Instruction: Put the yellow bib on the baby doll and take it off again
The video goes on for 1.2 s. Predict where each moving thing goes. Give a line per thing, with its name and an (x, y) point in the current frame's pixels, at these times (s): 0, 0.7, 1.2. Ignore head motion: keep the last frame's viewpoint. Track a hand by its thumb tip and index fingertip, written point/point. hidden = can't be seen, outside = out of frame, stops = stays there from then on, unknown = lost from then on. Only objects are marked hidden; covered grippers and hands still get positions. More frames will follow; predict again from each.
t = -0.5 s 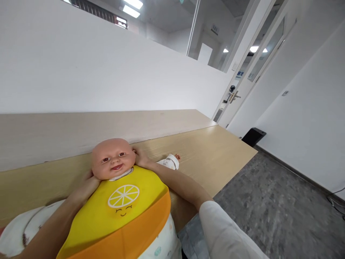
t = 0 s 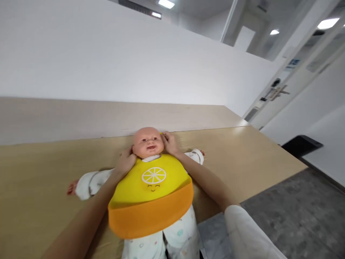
yellow bib with orange pocket: (153, 191) (159, 185) hidden
left hand: (135, 154)/(141, 149) (132, 151)/(138, 148) (144, 172)/(156, 157)
right hand: (162, 135)/(161, 139) (170, 130)/(173, 130) unknown

